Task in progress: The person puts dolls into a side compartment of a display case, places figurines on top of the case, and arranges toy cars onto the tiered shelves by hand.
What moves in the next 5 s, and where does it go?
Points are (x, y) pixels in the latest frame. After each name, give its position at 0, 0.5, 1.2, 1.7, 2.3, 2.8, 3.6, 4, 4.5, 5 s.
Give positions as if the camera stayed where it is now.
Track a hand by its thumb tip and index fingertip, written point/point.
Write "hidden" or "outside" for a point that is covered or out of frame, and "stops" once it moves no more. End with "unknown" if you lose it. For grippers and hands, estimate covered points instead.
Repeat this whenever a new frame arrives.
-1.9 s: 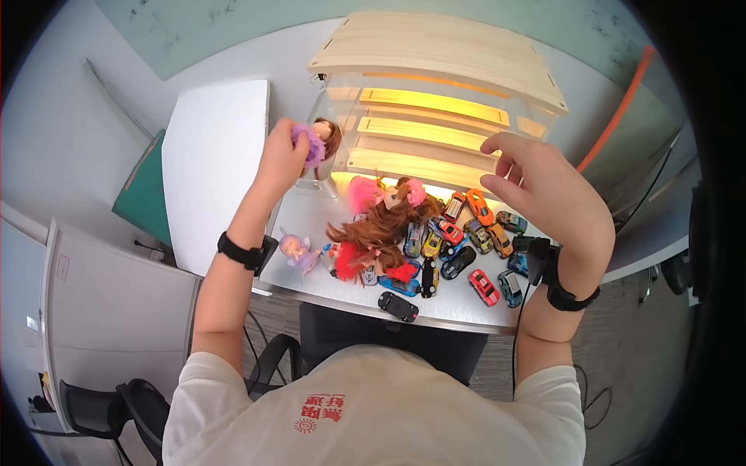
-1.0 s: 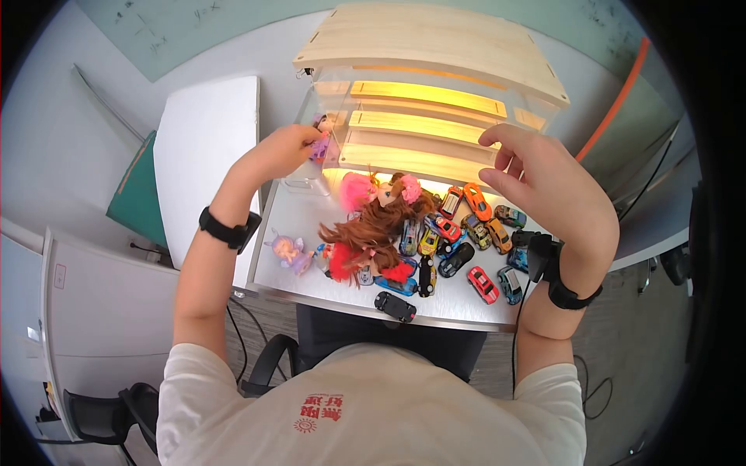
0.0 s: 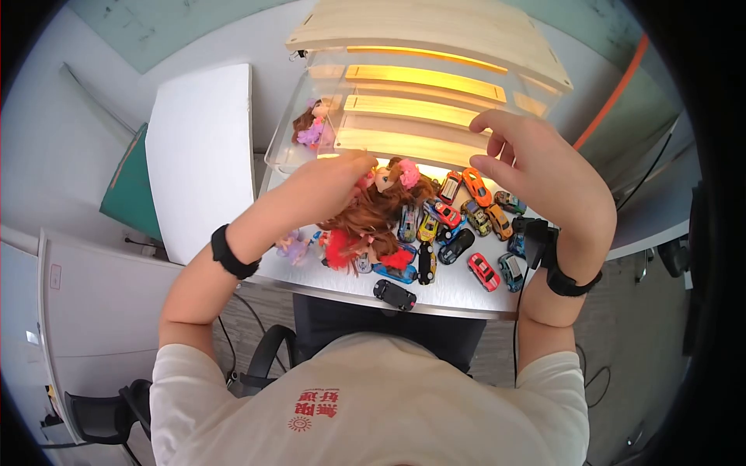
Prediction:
doll in pink dress and hat: (380, 178) (359, 172) (305, 142) (308, 134) (306, 141) stops
doll in red dress: (362, 245) (362, 245) (362, 245) (362, 245) (362, 245) (367, 236) (343, 205) (393, 218) (414, 203) (410, 217)
left hand: (356, 185)/(372, 163) (347, 185)/(353, 165) (299, 146)/(291, 147) (311, 139)/(311, 143) (310, 253)/(301, 226) (355, 236)/(353, 212) (307, 166)/(320, 153) (358, 178)/(386, 169) (409, 254)/(374, 182) (398, 257)/(386, 204)
right hand: (481, 157)/(481, 128) (482, 158)/(483, 130) (478, 161)/(479, 132) (482, 159)/(482, 130) (480, 163)/(482, 135) (481, 165)/(484, 136) (476, 172)/(472, 136) (432, 214)/(413, 167) (446, 193)/(451, 170) (437, 202)/(446, 179)

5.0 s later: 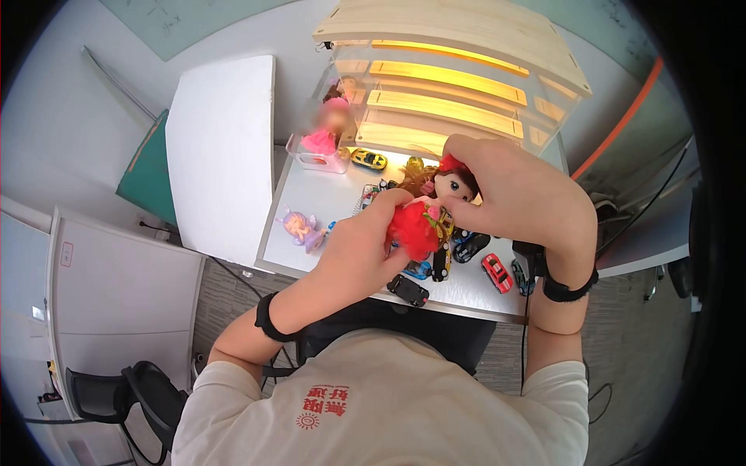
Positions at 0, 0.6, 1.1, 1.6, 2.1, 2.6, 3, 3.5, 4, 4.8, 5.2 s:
doll in red dress: (429, 210) (306, 124) (324, 126) (328, 122) (328, 131) (329, 136) (329, 137) (336, 130) (336, 124) (334, 118) (334, 118)
clear plastic bin: (324, 135) (324, 135) (324, 135) (324, 135) (324, 135) (324, 135) (324, 135) (324, 135) (324, 135) (328, 134) (333, 119)
left hand: (414, 249)/(405, 197) (302, 144)/(288, 122) (308, 142)/(295, 138) (322, 135)/(313, 134) (317, 151)/(307, 148) (326, 140)/(320, 134) (329, 143)/(321, 138) (343, 132)/(335, 125) (344, 129)/(337, 119) (316, 158)/(318, 144) (328, 138)/(330, 132)
right hand: (455, 195)/(466, 174) (458, 192)/(445, 123) (468, 186)/(461, 127) (468, 180)/(465, 131) (471, 180)/(467, 132) (471, 177)/(468, 132) (471, 179)/(469, 133) (468, 183)/(463, 133) (469, 182)/(467, 137) (464, 180)/(460, 136) (466, 179)/(462, 132)

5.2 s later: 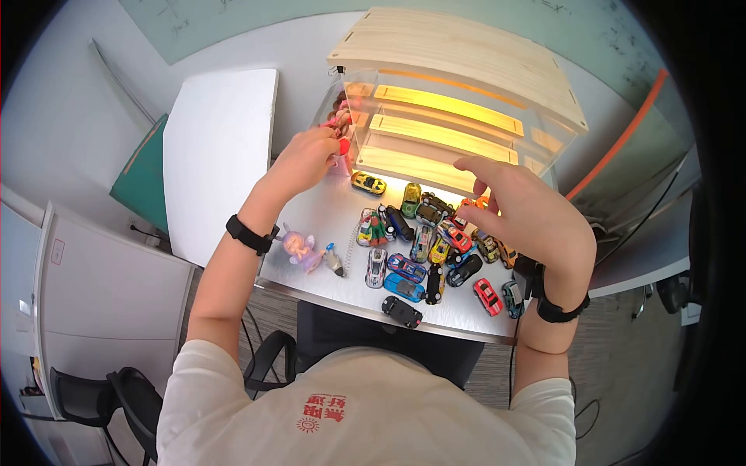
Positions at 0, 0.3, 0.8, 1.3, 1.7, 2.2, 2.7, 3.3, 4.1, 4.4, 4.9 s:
purple angel figurine: (301, 250) (301, 250) (301, 250) (298, 255) (335, 226) (494, 110) (469, 24) (450, 24) (452, 27) (453, 28) (459, 36)
left hand: (331, 159)/(332, 154) (329, 163)/(334, 155) (299, 251)/(290, 219) (291, 267)/(288, 239) (322, 229)/(331, 190) (482, 123)/(481, 65) (481, 42)/(463, 26) (455, 35)/(442, 19) (470, 37)/(439, 18) (456, 34)/(426, 8) (388, 58)/(366, 30)
right hand: (465, 210)/(463, 165) (466, 210)/(464, 165) (471, 210)/(463, 165) (469, 206)/(465, 163) (445, 234)/(436, 173) (511, 143)/(509, 100) (531, 115)/(540, 70) (560, 123)/(569, 93) (559, 130)/(569, 97) (564, 125)/(570, 93) (570, 126)/(569, 89)

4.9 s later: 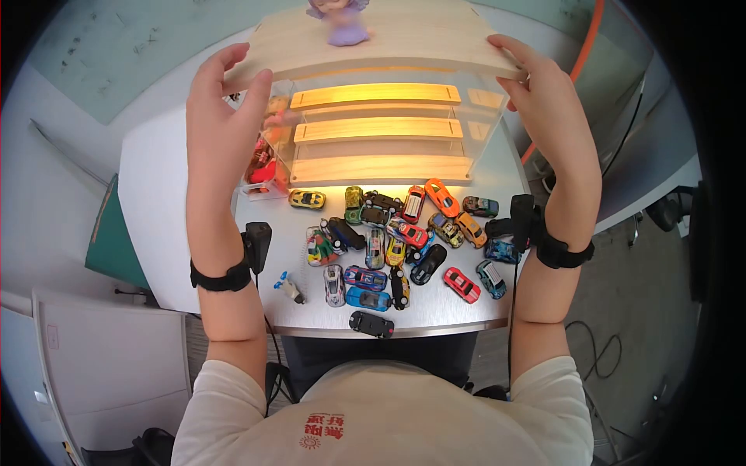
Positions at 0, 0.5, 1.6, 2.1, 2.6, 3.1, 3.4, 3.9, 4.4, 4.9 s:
pair of small figurines joined by a spring: (305, 268) (305, 268) (305, 268) (305, 268) (305, 268) (305, 268) (305, 268) (305, 268) (303, 266) (297, 222)
left hand: (266, 72)/(242, 49) (260, 86)/(242, 64) (252, 84)/(243, 63) (251, 89)/(243, 65) (292, 82)/(276, 47) (325, 148)/(338, 104) (306, 236)/(312, 211) (298, 304)/(286, 270) (289, 301)/(287, 280) (274, 210)/(288, 201)
right hand: (505, 77)/(493, 35) (508, 77)/(495, 44) (513, 80)/(495, 41) (514, 77)/(495, 41) (516, 80)/(496, 38) (508, 75)/(495, 38) (513, 83)/(503, 45) (504, 81)/(498, 45) (505, 81)/(500, 40) (457, 127)/(444, 66)

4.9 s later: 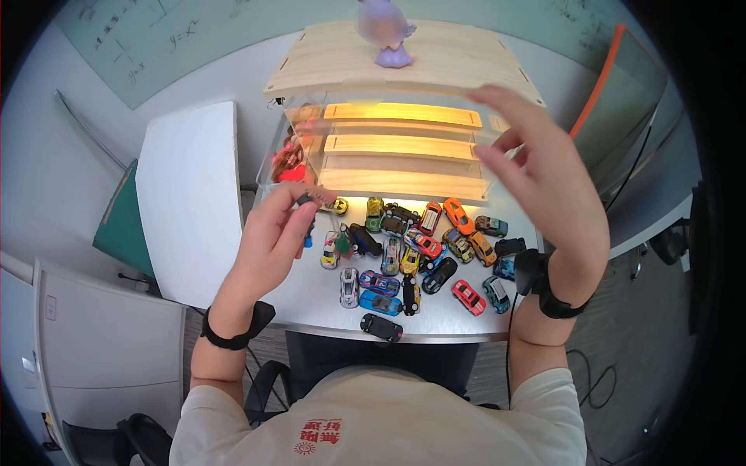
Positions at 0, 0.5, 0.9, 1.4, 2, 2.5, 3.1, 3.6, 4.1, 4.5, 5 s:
pair of small figurines joined by a spring: (326, 221) (385, 103) (379, 45) (404, 61) (417, 26) (379, 30) outside (387, 5) stops
left hand: (309, 207)/(321, 201) (268, 52)/(328, 56) (315, 61)/(325, 49) (317, 88)/(316, 58) (327, 81)/(344, 63) (311, 65)/(311, 38) outside (343, 33)/(333, 23) (353, 42)/(345, 32) (356, 44)/(348, 33) (337, 40)/(332, 22)
right hand: (481, 149)/(474, 95) (423, 186)/(422, 158) (444, 110)/(429, 77) (528, 75)/(503, 48) (550, 74)/(528, 21) (478, 113)/(467, 80) (456, 24)/(447, 10) (447, 31)/(443, 25) (450, 49)/(447, 43) (451, 52)/(447, 44) (487, 62)/(482, 32)

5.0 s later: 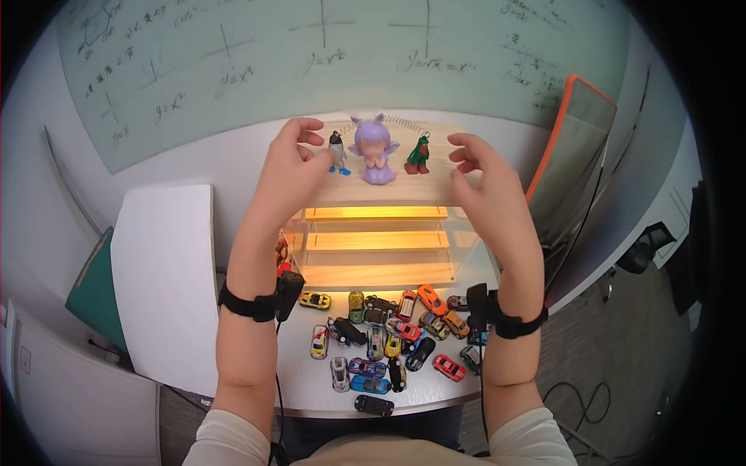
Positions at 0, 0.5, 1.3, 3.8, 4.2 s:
left hand: (329, 153)/(323, 130) (354, 247)/(363, 232) (395, 280)/(400, 265) unknown
right hand: (458, 173)/(454, 143) (467, 220)/(462, 195) (404, 289)/(403, 271) (374, 340)/(343, 336) (373, 334)/(345, 328)

